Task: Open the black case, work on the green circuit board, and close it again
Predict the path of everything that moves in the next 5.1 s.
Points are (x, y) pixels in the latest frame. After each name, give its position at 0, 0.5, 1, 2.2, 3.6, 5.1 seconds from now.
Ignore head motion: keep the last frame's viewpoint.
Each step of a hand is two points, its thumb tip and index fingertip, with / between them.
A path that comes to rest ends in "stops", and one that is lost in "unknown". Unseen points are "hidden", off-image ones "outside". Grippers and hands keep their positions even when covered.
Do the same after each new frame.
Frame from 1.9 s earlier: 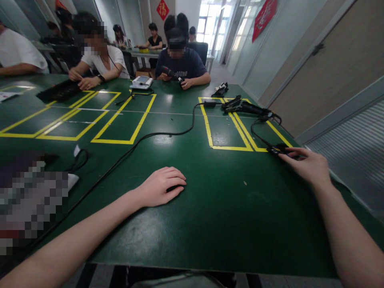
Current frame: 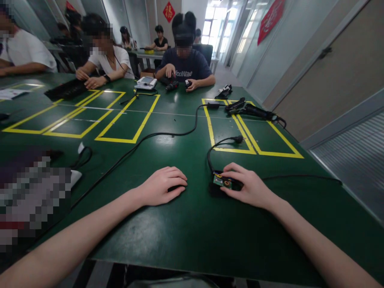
green circuit board with power cord: (223, 182) (216, 196) (219, 191) (218, 196) (207, 190) (208, 187)
black case bottom half: (218, 190) (204, 198) stops
black case lid: (218, 175) (208, 173) stops
left hand: (185, 188)/(188, 189) (185, 188)/(188, 189) (185, 188)/(187, 189) (199, 229)/(209, 201) (194, 188)/(193, 184) (191, 185)/(191, 186)
right hand: (223, 186)/(219, 179) (216, 202)/(210, 192) (221, 198)/(217, 193) (217, 203)/(211, 193) (215, 197)/(209, 183) (215, 191)/(210, 184)

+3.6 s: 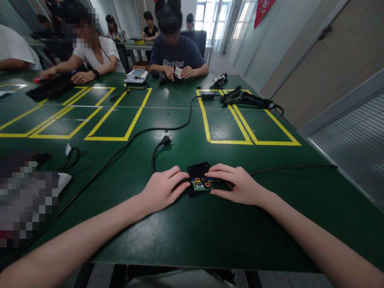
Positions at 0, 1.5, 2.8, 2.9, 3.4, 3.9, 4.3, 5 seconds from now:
green circuit board with power cord: (202, 185) (203, 181) (202, 184) (202, 182) (201, 179) (202, 182) (201, 177) (200, 172)
black case bottom half: (199, 193) (199, 193) (199, 193) (199, 193) (196, 197) (201, 198) (200, 184) (200, 184)
left hand: (188, 183)/(188, 179) (186, 181)/(186, 182) (184, 187)/(188, 183) (185, 188)/(188, 181) (191, 196)/(192, 172) (197, 196)/(193, 169) (191, 180)/(190, 171) (183, 172)/(181, 172)
right hand: (210, 190)/(204, 177) (211, 185)/(205, 178) (212, 184)/(206, 182) (212, 183)/(206, 180) (210, 180)/(205, 178) (205, 188)/(203, 176) (208, 181)/(202, 174) (218, 172)/(214, 170)

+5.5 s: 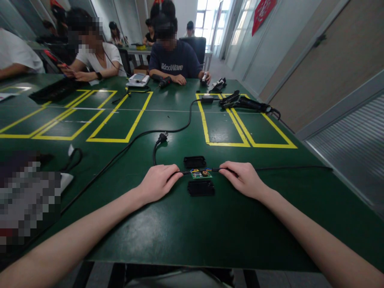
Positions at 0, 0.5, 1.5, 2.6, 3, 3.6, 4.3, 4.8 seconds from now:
green circuit board with power cord: (201, 174) (199, 180) (198, 181) (196, 175) (196, 175) hidden hidden hidden
black case bottom half: (201, 189) (201, 189) (201, 189) (201, 189) (201, 189) (197, 176) (196, 181) hidden
black case lid: (195, 162) (195, 162) (195, 162) (194, 160) (193, 165) (198, 174) (198, 179) (186, 176)
left hand: (181, 173)/(177, 178) (182, 181)/(179, 182) (184, 185)/(188, 184) (189, 185)/(193, 160) (191, 185)/(197, 157) (192, 183)/(201, 171) (196, 195)/(192, 187) (197, 194)/(195, 173)
right hand: (218, 170)/(217, 174) (214, 181)/(213, 183) (209, 173)/(212, 182) (206, 165)/(195, 158) (206, 167)/(197, 163) (213, 179)/(209, 179) (188, 157)/(194, 165) (196, 154)/(210, 171)

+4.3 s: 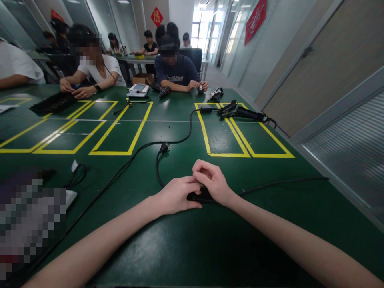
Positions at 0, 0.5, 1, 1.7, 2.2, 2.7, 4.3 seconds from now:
black case bottom half: (203, 200) hidden hidden hidden (202, 201) (201, 198) (271, 161)
black case lid: (203, 194) (191, 193) (189, 193) (192, 195) (202, 194) (201, 192) (272, 152)
left hand: (200, 208)/(195, 199) (201, 207)/(199, 185) (200, 208)/(200, 189) (197, 206)/(199, 191) (198, 206)/(195, 193) (199, 202)/(200, 185) (198, 194)/(200, 191)
right hand: (193, 172)/(198, 180) (201, 172)/(214, 186) (190, 176)/(207, 191) (189, 171)/(205, 186) (210, 198)/(204, 188) (200, 200)/(199, 192) (277, 153)/(278, 152)

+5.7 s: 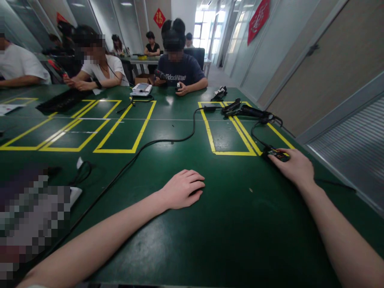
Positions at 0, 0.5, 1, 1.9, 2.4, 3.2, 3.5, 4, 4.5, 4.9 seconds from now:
green circuit board with power cord: (280, 154) (210, 194) (207, 196) (203, 190) (202, 185) (201, 184) (200, 197) (200, 190) stops
black case bottom half: (276, 161) (211, 203) (205, 199) stops
black case lid: (269, 151) (210, 178) (203, 175) stops
left hand: (201, 191)/(205, 188) (207, 201)/(206, 189) (208, 206)/(206, 189) (202, 195)/(208, 185) (201, 190)/(205, 180) (191, 168)/(181, 182) (194, 177)/(182, 189) (191, 173)/(183, 185) (191, 172)/(182, 184) (193, 175)/(182, 186)
right hand: (268, 154)/(273, 153) (210, 195)/(204, 186) (205, 199)/(200, 191) (215, 189)/(217, 191) (213, 184)/(215, 187) (216, 184)/(215, 186) (215, 195)/(216, 196) (215, 187)/(213, 189) (214, 190)/(212, 191) (213, 188)/(217, 194)

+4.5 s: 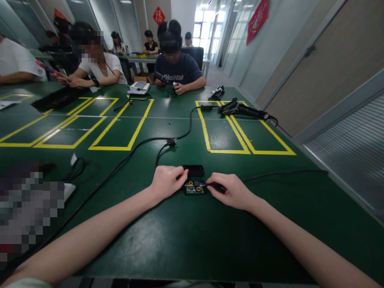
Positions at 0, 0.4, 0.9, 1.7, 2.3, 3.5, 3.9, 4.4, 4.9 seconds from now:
black case lid: (193, 170) (193, 170) (193, 170) (195, 170) (198, 178) (198, 188) stops
left hand: (186, 170)/(177, 181) (188, 173)/(177, 184) (189, 174)/(181, 185) (187, 174)/(191, 167) (182, 172)/(189, 170) (187, 174)/(189, 174) (191, 183)/(189, 175) stops
right hand: (209, 188)/(207, 189) (207, 185)/(212, 192) (207, 183)/(214, 191) (208, 180)/(204, 173) (208, 180)/(206, 179) (213, 189)/(206, 184) (206, 195)/(206, 186) (210, 190)/(211, 189) (207, 190)/(205, 184)

